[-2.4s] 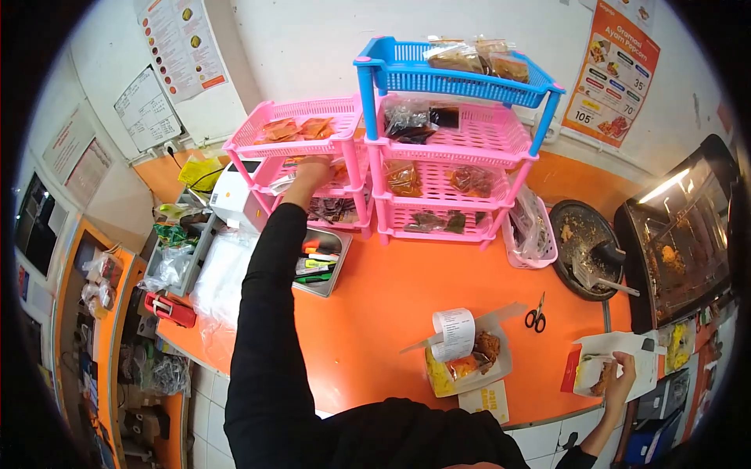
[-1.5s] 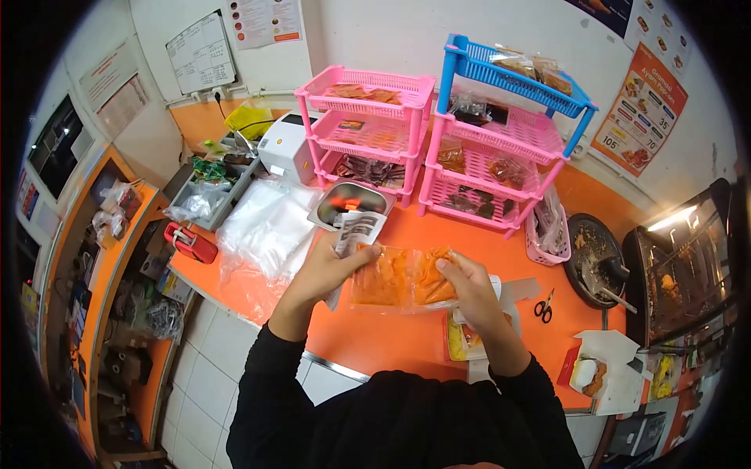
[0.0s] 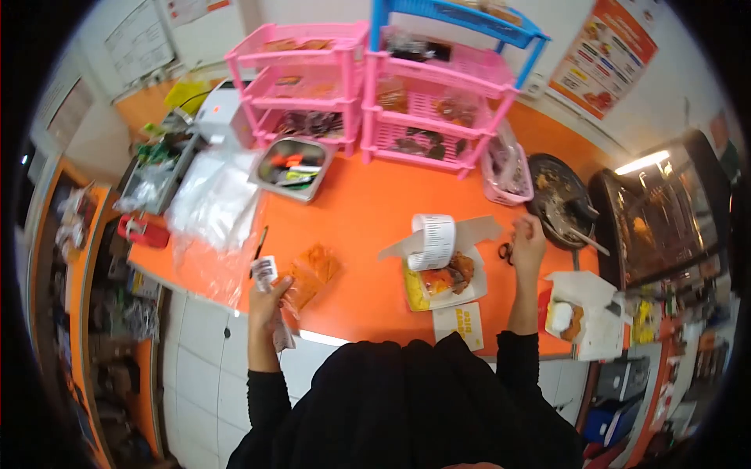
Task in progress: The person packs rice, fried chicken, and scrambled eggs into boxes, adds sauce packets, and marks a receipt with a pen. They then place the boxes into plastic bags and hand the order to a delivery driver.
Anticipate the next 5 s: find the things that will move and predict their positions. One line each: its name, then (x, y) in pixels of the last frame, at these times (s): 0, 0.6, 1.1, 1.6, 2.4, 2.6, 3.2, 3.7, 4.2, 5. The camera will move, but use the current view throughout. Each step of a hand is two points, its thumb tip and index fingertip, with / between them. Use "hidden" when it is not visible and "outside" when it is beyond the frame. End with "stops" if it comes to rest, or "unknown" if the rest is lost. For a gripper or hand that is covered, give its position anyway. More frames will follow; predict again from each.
orange sauce packet: (300, 287) (283, 304) (282, 300) (282, 301) (283, 301) (283, 301) (281, 300) (282, 298) (281, 299) (285, 310)
orange sauce packet: (320, 263) (300, 272) (300, 272) (300, 272) (300, 272) (300, 272) (300, 272) (300, 272) (300, 272) (290, 268)
black-handled scissors: (507, 251) (520, 256) (344, 333) (320, 316) (312, 302) (310, 300) (301, 294) (293, 286) (280, 287) (316, 244)
short paper receipt: (270, 293) (292, 341) (279, 336) (278, 332) (283, 333) (283, 333) (275, 339) (275, 340) (274, 339) (267, 309)
left hand: (290, 276)/(284, 275) (311, 322)/(293, 300) (297, 326)/(292, 307) (291, 323)/(293, 311) (295, 322)/(298, 305) (294, 325)/(297, 305) (292, 332)/(290, 303) (292, 334)/(290, 304) (294, 334)/(290, 307) (276, 313)/(266, 302)
right hand: (517, 220)/(519, 215) (515, 249)/(513, 256) (341, 330)/(354, 339) (317, 312)/(334, 324) (307, 302)/(322, 307) (305, 299)/(320, 304) (292, 296)/(309, 298) (286, 291)/(305, 287) (268, 291)/(291, 286) (290, 261)/(298, 237)

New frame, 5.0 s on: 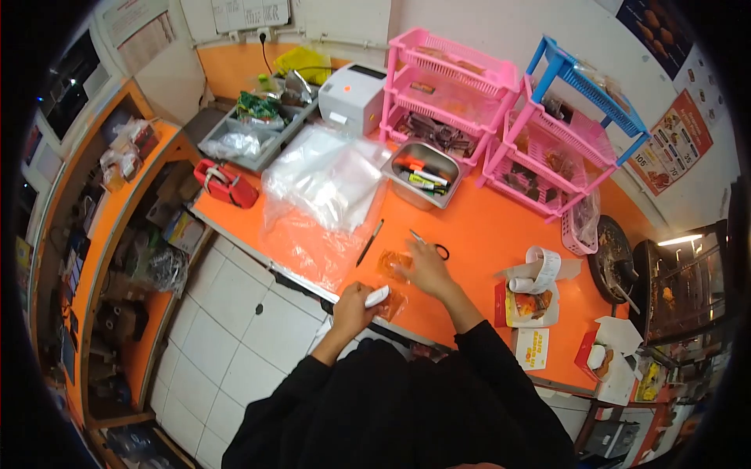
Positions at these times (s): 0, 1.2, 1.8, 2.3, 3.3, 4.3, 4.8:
orange sauce packet: (391, 305) (393, 291) (426, 385) (443, 433) hidden hidden hidden
orange sauce packet: (395, 265) (395, 284) (430, 384) (447, 434) hidden hidden hidden
short paper receipt: (371, 300) (345, 286) (434, 283) (497, 321) (566, 399) (571, 416) (583, 421)
left hand: (381, 305)/(373, 293) (368, 284)/(364, 272) (427, 284)/(427, 278) (479, 314)/(477, 310) (538, 384)/(526, 372) (545, 402)/(544, 380) (553, 406)/(550, 401)
right hand: (406, 259)/(418, 239) (396, 283)/(388, 281) (422, 415)/(417, 410) (449, 428)/(440, 423) (447, 445)/(444, 435) outside/(425, 464) unknown

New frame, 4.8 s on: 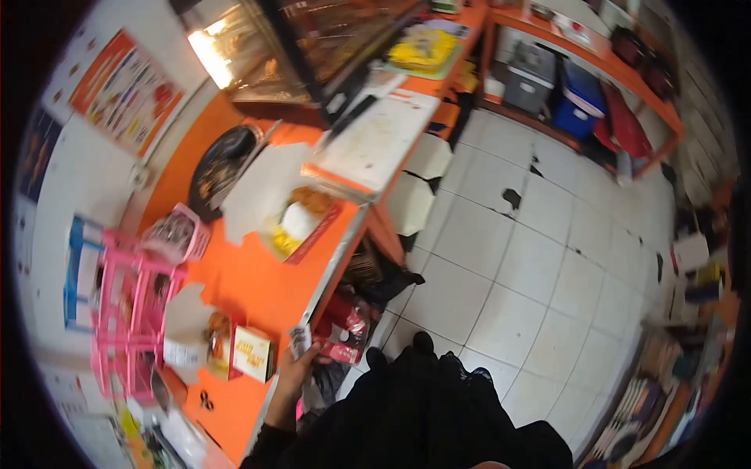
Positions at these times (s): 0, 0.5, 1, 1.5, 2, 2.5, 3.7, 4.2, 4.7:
orange sauce packet: hidden (450, 310) (262, 247) (221, 231) (221, 231) (217, 227) (217, 259) stops
orange sauce packet: hidden (450, 310) (262, 247) (221, 231) (221, 231) (217, 227) (217, 259) stops
short paper receipt: (300, 341) (275, 378) (220, 363) (216, 340) (262, 286) (271, 268) (244, 295) stops
long paper receipt: (183, 352) (183, 352) (183, 352) (183, 352) (183, 352) (183, 352) (233, 403) (242, 421) (250, 394)
small red chicken meal box: (299, 219) (299, 219) (299, 219) (285, 223) (304, 228) (265, 215) (219, 256) stops
left hand: (316, 338)/(317, 334) (288, 362)/(291, 355) (230, 346)/(234, 338) (219, 321)/(226, 317) (249, 274)/(251, 269) (257, 248)/(244, 260) (236, 420)/(232, 416) (223, 401)/(217, 393) (232, 405)/(206, 388)

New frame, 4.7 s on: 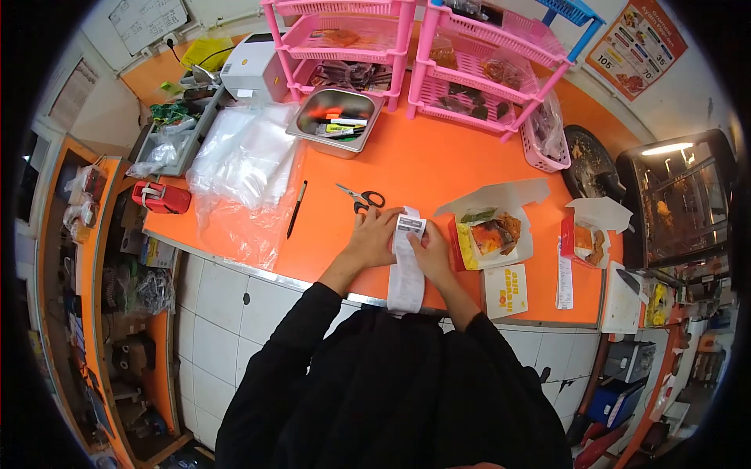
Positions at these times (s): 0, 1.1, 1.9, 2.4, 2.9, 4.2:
long paper receipt: (407, 264) (407, 246) (408, 229) (409, 228) (409, 256) (410, 266)
black pen: (297, 209) (297, 209) (297, 209) (301, 212) (405, 189) (398, 213)
left hand: (399, 257)/(401, 210) (412, 294)/(407, 261) (411, 289)/(412, 250) (413, 293)/(418, 257) (411, 298)/(410, 241) (410, 297)/(407, 240)
right hand: (407, 234)/(410, 225) (408, 208)/(412, 197) (319, 214)/(311, 210) (305, 216)/(293, 213) (385, 191)/(393, 177) (397, 207)/(399, 203)

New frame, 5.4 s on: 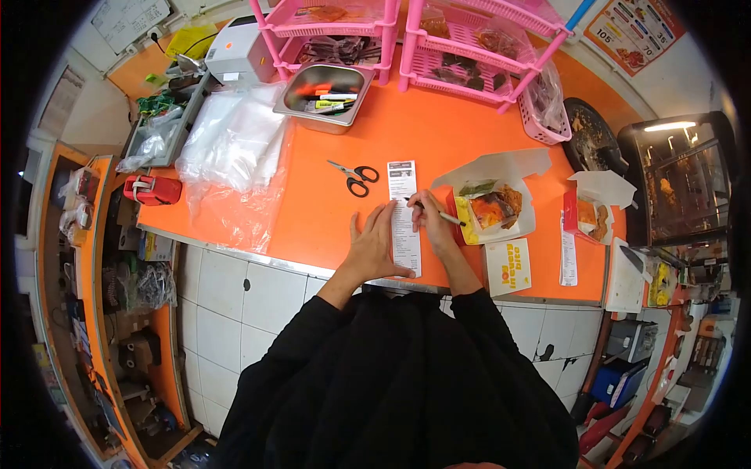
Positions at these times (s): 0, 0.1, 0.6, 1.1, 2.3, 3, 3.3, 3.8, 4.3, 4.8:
black pen: (435, 212) (434, 211) (421, 210) (432, 216) (427, 242) (437, 256) (429, 261) (433, 246) (407, 218) (406, 222)
right hand: (422, 195)/(413, 200) (416, 191)/(413, 200) (403, 193)/(408, 205) (413, 198)/(417, 210) (407, 226)/(412, 236) (417, 239)/(421, 248) (407, 247)/(414, 252) (415, 227)/(421, 228) (418, 221)/(411, 195) (542, 162)/(562, 146)

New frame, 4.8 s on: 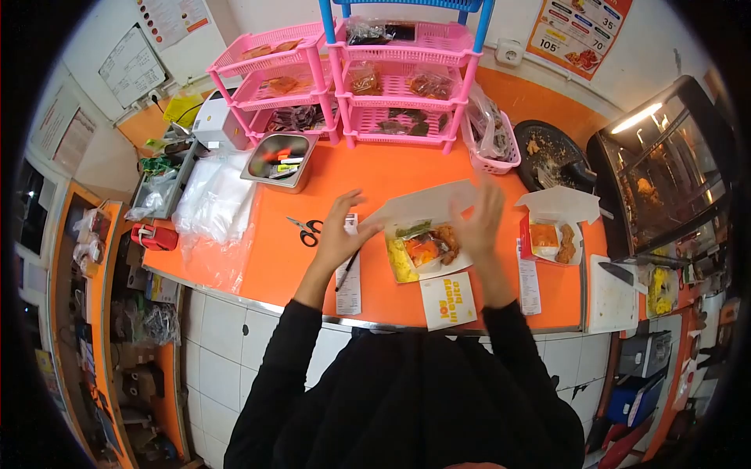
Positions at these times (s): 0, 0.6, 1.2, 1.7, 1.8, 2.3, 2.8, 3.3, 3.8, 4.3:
large chicken meal box with logo lid: (427, 247) (431, 242) (433, 245) (441, 245) (440, 245) (436, 235) (425, 231) hidden hidden hidden
clear plastic bag: (215, 195) (215, 195) (215, 195) (215, 195) (215, 195) (215, 195) (215, 195) (215, 195) (216, 192) (175, 190)
left hand: (375, 221)/(358, 190) (383, 178)/(391, 193) (412, 278)/(411, 265) (408, 237)/(398, 226) (409, 246)/(396, 232) (413, 263)/(400, 234) (408, 260)/(398, 227) (237, 342)/(233, 337) (210, 377)/(209, 374) (174, 286)/(165, 276)
right hand: (457, 194)/(475, 173) (455, 171)/(452, 179) (464, 263)/(458, 252) (470, 232)/(461, 220) (472, 240)/(461, 226) (466, 254)/(461, 241) (462, 240)/(460, 235) (204, 241)/(193, 233) (229, 208)/(229, 194) (171, 170)/(174, 166)

